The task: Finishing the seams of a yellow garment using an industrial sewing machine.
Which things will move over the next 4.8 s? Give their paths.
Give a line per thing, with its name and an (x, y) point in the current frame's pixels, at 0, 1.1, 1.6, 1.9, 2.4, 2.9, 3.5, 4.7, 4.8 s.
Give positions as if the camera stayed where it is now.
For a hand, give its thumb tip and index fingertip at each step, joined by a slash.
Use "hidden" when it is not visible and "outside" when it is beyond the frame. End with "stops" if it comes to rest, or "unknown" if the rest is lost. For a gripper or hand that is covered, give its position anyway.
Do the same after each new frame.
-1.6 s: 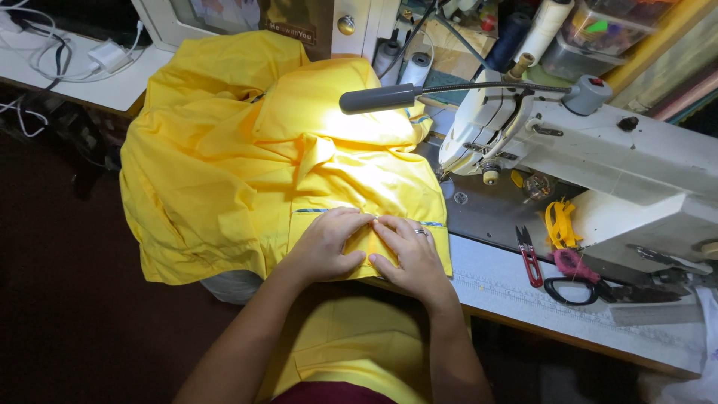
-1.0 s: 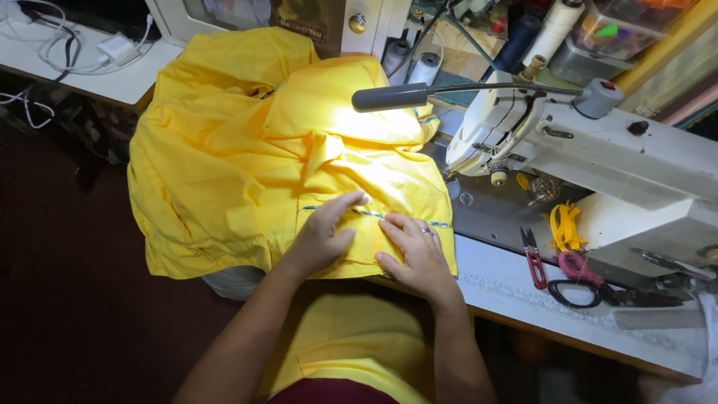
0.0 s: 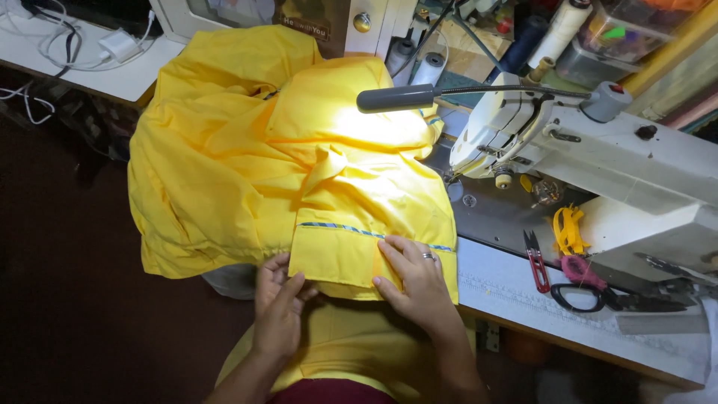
small yellow fabric strip: (378, 264) (374, 279) (372, 278) (374, 273) (384, 258) (387, 249) (395, 253) stops
left hand: (300, 275)/(288, 257) (373, 298)/(373, 310) (371, 298)/(378, 311) (372, 293)/(379, 307) (384, 280)/(392, 293) (378, 272)/(385, 270) (387, 231)/(387, 227) stops
right hand: (376, 279)/(380, 243) (382, 252)/(383, 257) (376, 256)/(380, 256) (378, 252)/(384, 254) (398, 258)/(392, 243) (386, 257)/(382, 233) (389, 272)/(392, 260) (397, 273)/(398, 269) (396, 270)/(398, 269)

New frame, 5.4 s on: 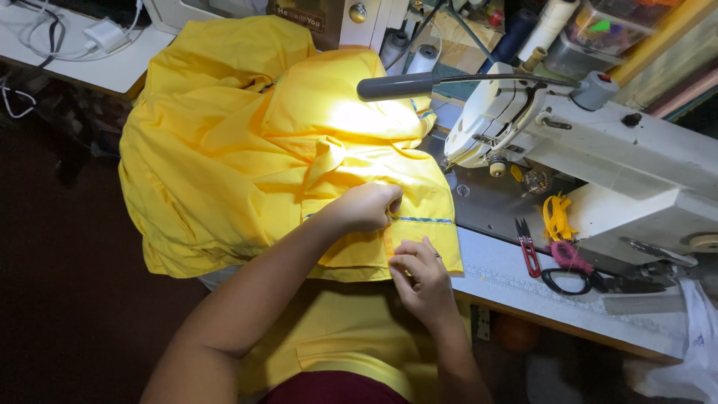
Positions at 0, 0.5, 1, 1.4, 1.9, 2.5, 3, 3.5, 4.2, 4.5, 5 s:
left hand: (389, 221)/(391, 211) (391, 222)/(389, 207) (390, 223)/(395, 200) (391, 220)/(395, 202) (393, 223)/(398, 205) (391, 222)/(397, 202) (379, 226)/(388, 227) (385, 265)/(384, 226) stops
right hand: (388, 266)/(391, 264) (390, 268)/(386, 264) (392, 263)/(391, 261) (393, 258)/(393, 262) (391, 264)/(392, 268) (395, 274)/(390, 269) (396, 277)/(389, 268) (397, 278)/(389, 266) (398, 280)/(390, 269) stops

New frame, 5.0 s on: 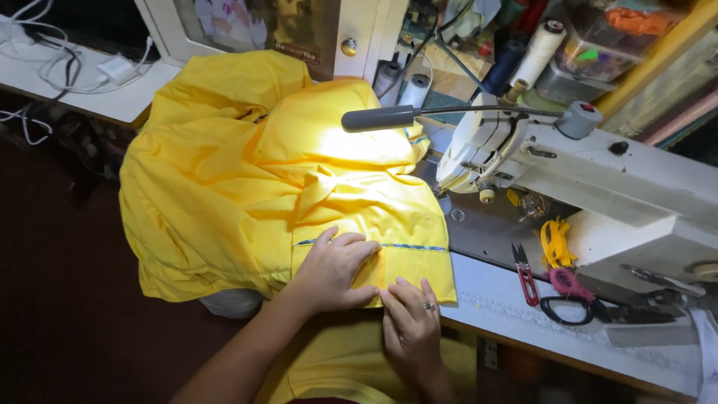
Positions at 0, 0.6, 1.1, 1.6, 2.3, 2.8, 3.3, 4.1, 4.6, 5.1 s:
right hand: (390, 305)/(381, 295) (390, 306)/(381, 294) (390, 305)/(383, 293) (390, 306)/(383, 293) (390, 305)/(385, 292) (391, 304)/(383, 293) (396, 264)/(390, 261) (383, 282)/(380, 250) (385, 285)/(379, 251) (389, 287)/(383, 269)

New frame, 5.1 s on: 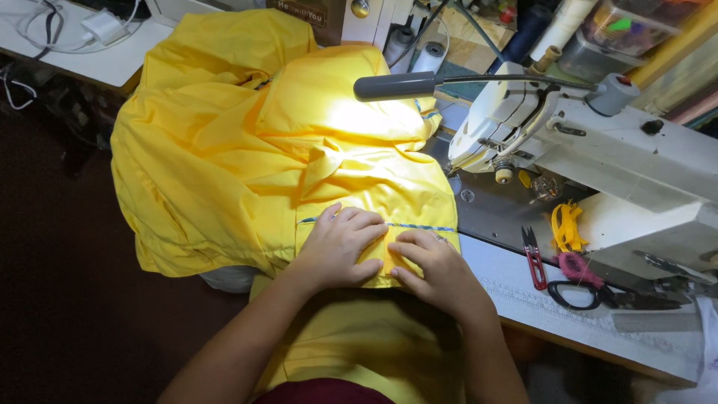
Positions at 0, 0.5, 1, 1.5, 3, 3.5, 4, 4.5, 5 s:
left hand: (380, 266)/(383, 233) (382, 267)/(385, 233) (385, 259)/(385, 234) (385, 260)/(383, 236) (384, 272)/(386, 235) (381, 271)/(385, 233) (383, 269)/(386, 235) (380, 260)/(382, 235) (371, 292)/(365, 283)
right hand: (395, 269)/(390, 250) (388, 273)/(397, 272) (392, 267)/(400, 272) (393, 268)/(402, 278) (402, 236)/(399, 230) (394, 234)/(396, 230) (402, 237)/(398, 229) (394, 264)/(394, 232) (379, 280)/(386, 244)

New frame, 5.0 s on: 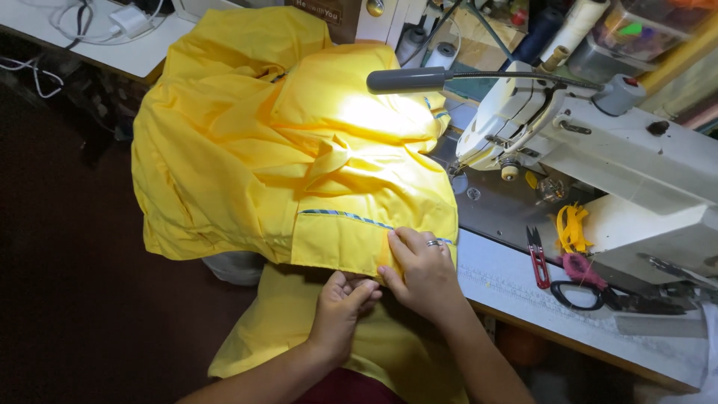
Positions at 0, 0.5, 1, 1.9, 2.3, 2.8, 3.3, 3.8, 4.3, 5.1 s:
yellow shirt with blue trim: (298, 168) (296, 170) (295, 182) (278, 189) (270, 183) (242, 199) outside (317, 262) (343, 274) (332, 267)
small yellow fabric strip: (385, 252) (381, 252) (362, 271) (308, 292) hidden hidden hidden (462, 205) (454, 209) (450, 239)
left hand: (374, 282)/(369, 273) (380, 273)/(381, 260) (356, 288)/(364, 286) (293, 303)/(308, 275) (179, 280)/(183, 256) outside unknown
right hand: (383, 271)/(391, 236) (378, 269)/(388, 240) (374, 254)/(378, 258) (323, 282)/(296, 223) (222, 253)/(217, 249) outside/(13, 331) (331, 306)/(401, 229) (446, 232)/(454, 240) (441, 222)/(457, 179) (449, 216)/(449, 215)

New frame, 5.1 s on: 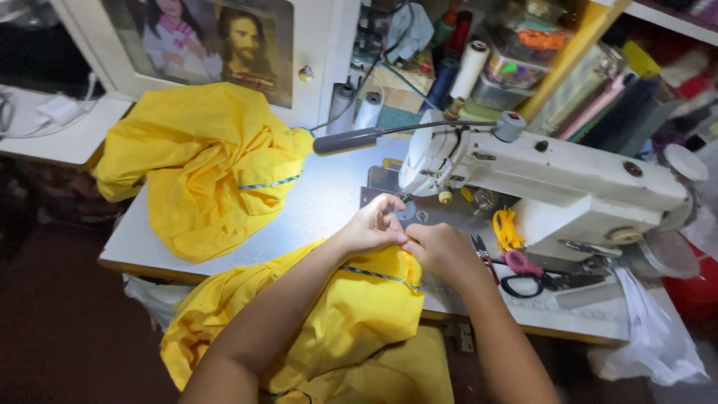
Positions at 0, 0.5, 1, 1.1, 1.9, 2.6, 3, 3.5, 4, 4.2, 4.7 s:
yellow shirt with blue trim: (309, 314) (316, 326) (215, 253) (220, 225) (215, 176) (222, 178) (253, 132) (242, 152) (244, 170) stops
small yellow fabric strip: (411, 264) (423, 279) hidden hidden hidden hidden hidden hidden hidden hidden hidden
left hand: (406, 241)/(406, 207) (257, 314)/(255, 293) (158, 163)/(142, 131) (233, 116)/(240, 70) (329, 135)/(328, 112) (185, 228)/(164, 220) (213, 70)/(211, 75) (355, 262)/(357, 258) (361, 290)/(349, 285) (382, 249)/(364, 251) (380, 227)/(382, 202)
right hand: (406, 244)/(406, 243) (419, 260)/(426, 264) (404, 294)/(418, 309) (405, 252)/(413, 270) (388, 225)/(389, 231) (401, 219)/(404, 232) (403, 219)/(407, 231) (403, 218)/(405, 229) (404, 224)/(406, 234) (401, 229)/(404, 239) (416, 216)/(418, 213)

